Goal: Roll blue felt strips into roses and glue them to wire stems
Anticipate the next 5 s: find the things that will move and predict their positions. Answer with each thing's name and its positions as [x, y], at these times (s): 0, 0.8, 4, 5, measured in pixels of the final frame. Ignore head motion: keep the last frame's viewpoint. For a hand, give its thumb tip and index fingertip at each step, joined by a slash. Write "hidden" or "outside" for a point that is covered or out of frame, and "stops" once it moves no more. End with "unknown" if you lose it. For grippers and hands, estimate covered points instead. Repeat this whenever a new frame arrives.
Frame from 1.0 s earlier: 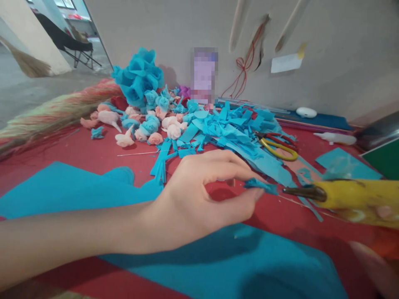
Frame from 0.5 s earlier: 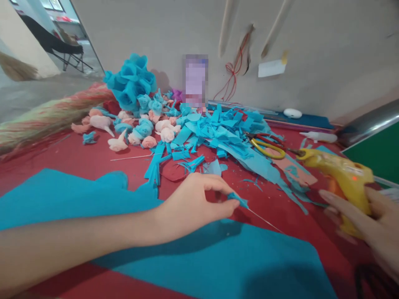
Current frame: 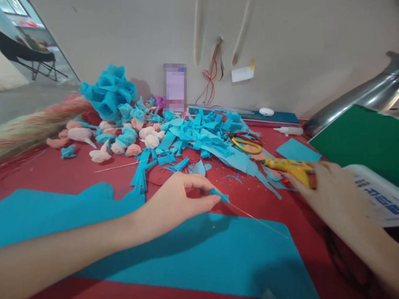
blue rosebud on wire stem: [219, 196] [227, 197] [216, 191] [220, 186]
left hand: [220, 198]/[220, 204] [223, 203]/[233, 202] [213, 192]/[220, 194] [216, 192]/[227, 184]
right hand: [290, 171]/[293, 165] [253, 192]/[240, 202] unknown

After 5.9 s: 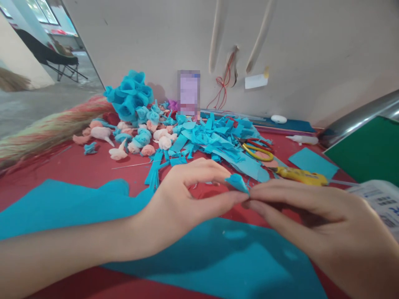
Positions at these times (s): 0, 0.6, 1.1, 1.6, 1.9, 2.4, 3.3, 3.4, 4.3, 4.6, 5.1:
blue rosebud on wire stem: [237, 183] [205, 133] [204, 133] [226, 163] [219, 192] [211, 194] stops
left hand: [244, 196]/[239, 200] [212, 142]/[205, 153] [211, 142]/[203, 151] [231, 172]/[223, 181] [224, 204]/[219, 207] [218, 203]/[212, 210] stops
right hand: [254, 197]/[245, 207] [247, 183]/[240, 189] [288, 178]/[262, 178] [275, 157]/[264, 161] [276, 159]/[276, 170] [272, 153]/[271, 157] [260, 161]/[255, 152] [262, 159]/[255, 150] [270, 158]/[261, 155] [264, 163]/[263, 157] [268, 155]/[265, 149]

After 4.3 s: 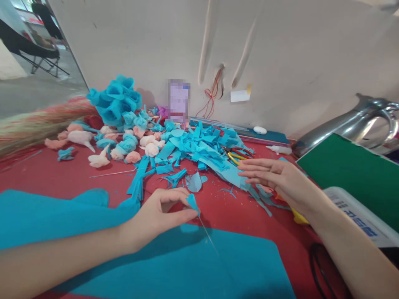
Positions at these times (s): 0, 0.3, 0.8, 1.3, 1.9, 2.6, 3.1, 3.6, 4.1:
blue rosebud on wire stem: [193, 203] [193, 203] [193, 203] [192, 202] [193, 203] [196, 202] [196, 201] [197, 191] [245, 169]
left hand: [198, 213]/[190, 220] [197, 213]/[189, 220] [198, 214]/[192, 220] [197, 215]/[191, 221] [198, 213]/[193, 219] [210, 213]/[196, 218] [208, 212]/[195, 216] [198, 197]/[196, 201] outside
right hand: [248, 170]/[241, 166] [244, 173]/[244, 167] [248, 166]/[245, 159] [246, 169]/[246, 162] [243, 169]/[242, 165] [243, 166]/[240, 168] [250, 193]/[236, 157] [212, 221]/[211, 228] [255, 185]/[248, 189]

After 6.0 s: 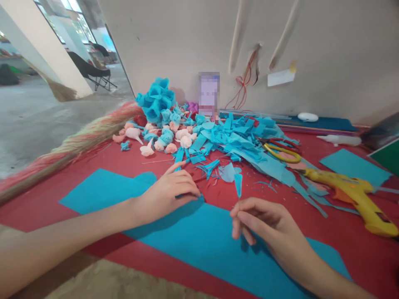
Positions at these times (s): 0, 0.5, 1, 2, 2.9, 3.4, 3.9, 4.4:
blue rosebud on wire stem: [238, 183] [228, 185] [229, 185] [286, 174] [281, 193] [372, 242] [335, 221] [289, 197]
round blue petal: [199, 199] [199, 194] [198, 186] [279, 179] [284, 184] [299, 187] [281, 182] hidden
left hand: [197, 196]/[198, 199] [194, 188]/[197, 192] [194, 182]/[195, 185] [277, 193]/[293, 170] [300, 222]/[317, 203] [296, 216]/[307, 175] [276, 189]/[292, 188] [257, 170]/[289, 180]
right hand: [234, 211]/[230, 220] [230, 209]/[226, 220] [231, 209]/[228, 220] [277, 203]/[263, 200] [294, 205]/[282, 211] [292, 204]/[281, 212] [281, 208]/[271, 210] [269, 208]/[267, 215]

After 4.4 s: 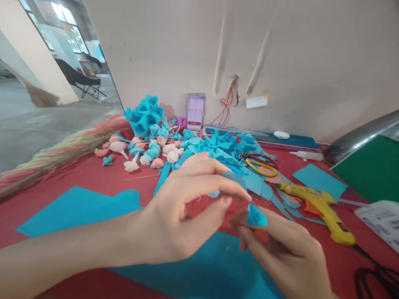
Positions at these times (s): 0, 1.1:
blue rosebud on wire stem: [256, 217] [251, 207]
left hand: [224, 195]/[248, 205] [250, 214]/[248, 235]

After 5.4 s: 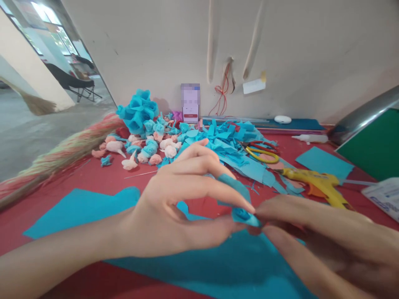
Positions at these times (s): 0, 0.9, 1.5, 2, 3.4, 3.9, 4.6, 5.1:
blue rosebud on wire stem: [244, 217] [251, 208] [251, 185] [245, 185] [246, 195] [249, 195] [250, 200] [251, 193]
round blue petal: [234, 189] [228, 180] [228, 185] [227, 187] [235, 197] [237, 195] [236, 201] [247, 196]
left hand: [245, 213]/[253, 221] [247, 217]/[242, 204] [222, 186]/[238, 195] [227, 198]/[234, 180] [230, 204]/[240, 210] [233, 203]/[242, 208] [241, 213]/[239, 204] [237, 196]/[244, 207]
right hand: [269, 226]/[257, 225] [237, 212]/[235, 211] [234, 199]/[238, 205] [234, 201]/[240, 209] [233, 196]/[233, 205] [233, 205]/[239, 221] [235, 218]/[234, 196] [242, 214]/[241, 214]

